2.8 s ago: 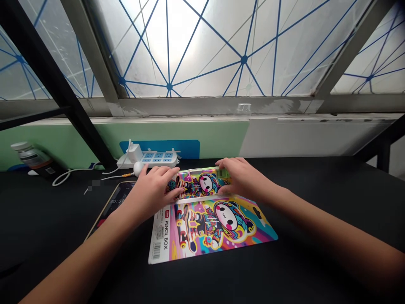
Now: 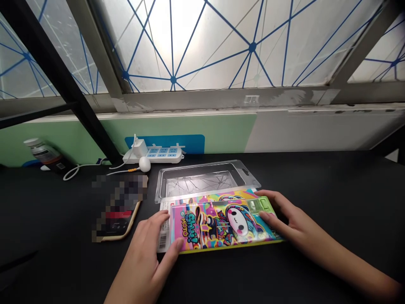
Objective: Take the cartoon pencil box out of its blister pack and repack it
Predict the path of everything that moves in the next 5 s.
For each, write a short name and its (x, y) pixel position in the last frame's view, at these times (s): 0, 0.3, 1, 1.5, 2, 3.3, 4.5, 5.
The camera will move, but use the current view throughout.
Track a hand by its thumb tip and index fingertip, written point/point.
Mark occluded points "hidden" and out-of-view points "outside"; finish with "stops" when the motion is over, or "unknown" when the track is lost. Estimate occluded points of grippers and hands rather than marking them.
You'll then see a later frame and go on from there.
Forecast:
green cartoon pencil box: (225, 223) (224, 222) (218, 223) (217, 228) (222, 225) (207, 170) (203, 180) (203, 180)
printed cartoon backing card: (206, 204) (206, 204) (206, 204) (206, 204) (206, 204) (206, 204) (206, 204) (214, 220)
left hand: (175, 238)/(174, 216) (175, 243)/(172, 211) (173, 244)/(160, 202) (154, 243)/(168, 215) (168, 245)/(167, 210) (180, 183)/(166, 157) (183, 201)/(189, 184) (187, 204)/(191, 182)
right hand: (260, 213)/(254, 195) (259, 211)/(251, 198) (213, 206)/(206, 205) (250, 298)/(241, 278) (288, 279)/(261, 203) (250, 184)/(249, 156) (245, 202)/(235, 189) (238, 261)/(212, 214)

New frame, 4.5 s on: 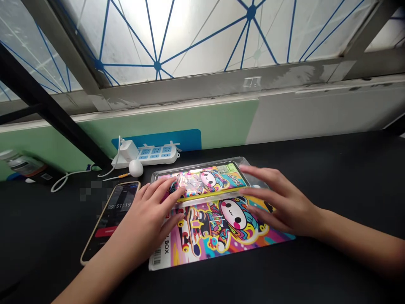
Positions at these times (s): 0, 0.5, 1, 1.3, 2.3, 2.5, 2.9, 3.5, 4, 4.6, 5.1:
green cartoon pencil box: (202, 183) (202, 183) (202, 183) (202, 183) (194, 182) (195, 183) (201, 196) (208, 200) (202, 201) (204, 201) (218, 210)
printed cartoon backing card: (218, 230) (218, 229) (218, 235) (216, 237) (238, 268) (245, 270) (287, 200) (297, 204) (303, 195) (304, 197) (290, 207)
clear plastic blister tray: (206, 184) (206, 184) (206, 184) (206, 184) (199, 182) (199, 183) (203, 198) (209, 203) (205, 203) (206, 204) (221, 213)
left hand: (179, 210)/(185, 188) (184, 213)/(187, 187) (182, 208)/(186, 188) (180, 208)/(183, 187) (198, 205)/(187, 175) (195, 202)/(188, 176) (196, 204)/(193, 191) (196, 207)/(201, 187) (195, 208)/(201, 188) (199, 207)/(202, 188) (206, 217)/(212, 192)
right hand: (251, 205)/(239, 193) (249, 279)/(215, 223) (237, 268)/(225, 235) (236, 266)/(220, 230) (230, 230)/(237, 219) (236, 232)/(250, 222) (265, 178)/(275, 181) (259, 183)/(261, 185) (270, 178)/(273, 181) (266, 176)/(274, 179) (253, 181)/(258, 185)

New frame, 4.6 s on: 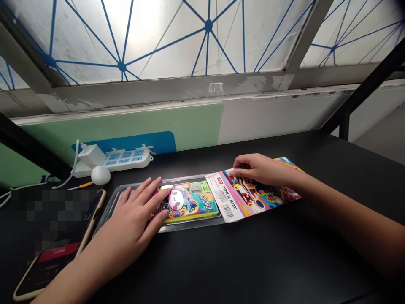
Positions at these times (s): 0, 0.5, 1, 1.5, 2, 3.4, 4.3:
green cartoon pencil box: (171, 203) (173, 209) (170, 210) hidden hidden (172, 183) (184, 203)
printed cartoon backing card: (258, 189) (246, 199) (254, 195) (191, 208) (196, 205) (178, 198) (189, 216)
clear plastic blister tray: (173, 205) (176, 212) (175, 211) hidden hidden (175, 182) (187, 204)
left hand: (165, 210)/(171, 190) (158, 218)/(173, 192) (79, 177)/(130, 169) (68, 179)/(122, 169) (137, 199)/(132, 172) (100, 170)/(120, 186) (170, 224)/(170, 191)
right hand: (228, 173)/(236, 175) (216, 178)/(222, 182) (231, 193)/(222, 172) (158, 209)/(168, 188) (216, 189)/(213, 175) (220, 191)/(225, 189) (209, 231)/(216, 225)

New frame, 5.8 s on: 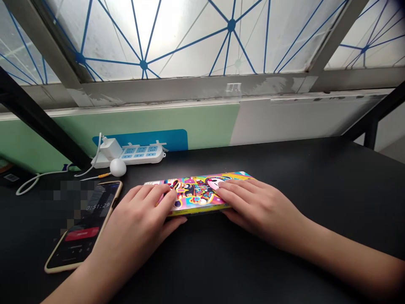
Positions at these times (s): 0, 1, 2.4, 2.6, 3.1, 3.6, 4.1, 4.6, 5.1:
green cartoon pencil box: (197, 210) hidden hidden (177, 200) (183, 192) (189, 183) stops
printed cartoon backing card: (199, 193) (200, 197) (219, 203) (243, 198) (307, 198) (227, 301) (186, 243) (196, 243) (192, 244)
clear plastic blister tray: (199, 211) hidden hidden (164, 213) (182, 200) (188, 191) (187, 186) (190, 187) (183, 189)
left hand: (179, 213)/(175, 198) (184, 225)/(179, 182) (181, 215)/(176, 176) (182, 217)/(178, 181) (166, 200)/(168, 177) (172, 192)/(176, 177) (172, 196)/(178, 183) (168, 192)/(172, 185) (171, 195)/(174, 180)
right hand: (226, 202)/(217, 193) (217, 236)/(201, 199) (177, 249)/(163, 202) (205, 229)/(188, 199) (272, 195)/(245, 182) outside (147, 293)/(139, 245) (148, 298)/(147, 247) (157, 283)/(160, 271)

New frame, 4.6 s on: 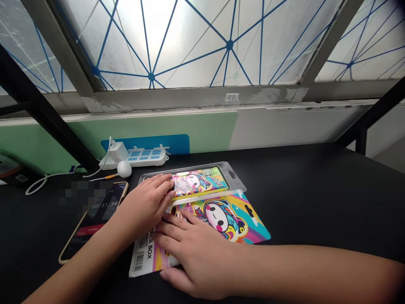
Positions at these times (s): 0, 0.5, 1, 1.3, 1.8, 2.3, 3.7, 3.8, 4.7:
green cartoon pencil box: (190, 183) (189, 184) (188, 184) (188, 184) (186, 183) (185, 204) (208, 241) (204, 238) (209, 236)
left hand: (172, 191)/(175, 185) (175, 194)/(178, 180) (176, 194)/(176, 180) (175, 193)/(177, 178) (168, 189)/(168, 172) (147, 218)/(156, 201) (152, 265)/(138, 217) (149, 261)/(146, 222) (151, 252)/(147, 219)
right hand: (156, 282)/(153, 240) (164, 270)/(165, 262) (203, 179)/(205, 173) (205, 186)/(204, 173) (205, 187)/(207, 171) (228, 200)/(219, 191) (272, 224)/(244, 210) (281, 248)/(242, 211) (245, 212)/(254, 219)

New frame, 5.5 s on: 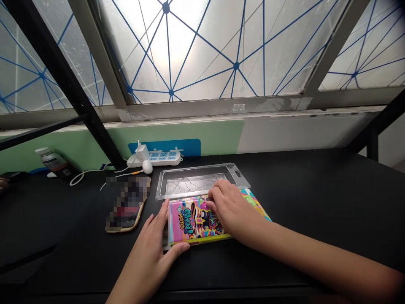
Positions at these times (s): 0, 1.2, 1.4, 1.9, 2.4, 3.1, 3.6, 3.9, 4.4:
green cartoon pencil box: (216, 219) (216, 220) (216, 218) (205, 164) (203, 177) (206, 178) (206, 180) (203, 181) (197, 178)
printed cartoon backing card: (204, 199) (204, 199) (204, 199) (204, 199) (204, 199) (204, 199) (204, 199) (204, 199) (225, 219)
left hand: (180, 236)/(171, 200) (170, 233)/(165, 199) (180, 237)/(163, 199) (185, 178)/(175, 153) (185, 189)/(178, 167) (186, 190)/(179, 171) (189, 188)/(183, 174) (195, 195)/(194, 175) (191, 192)/(189, 177)
right hand: (208, 200)/(211, 203) (256, 224)/(248, 195) (255, 229)/(249, 196) (236, 175)/(234, 159) (233, 184)/(229, 169) (234, 185)/(230, 169) (234, 187)/(226, 178) (231, 224)/(220, 208) (229, 238)/(217, 214)

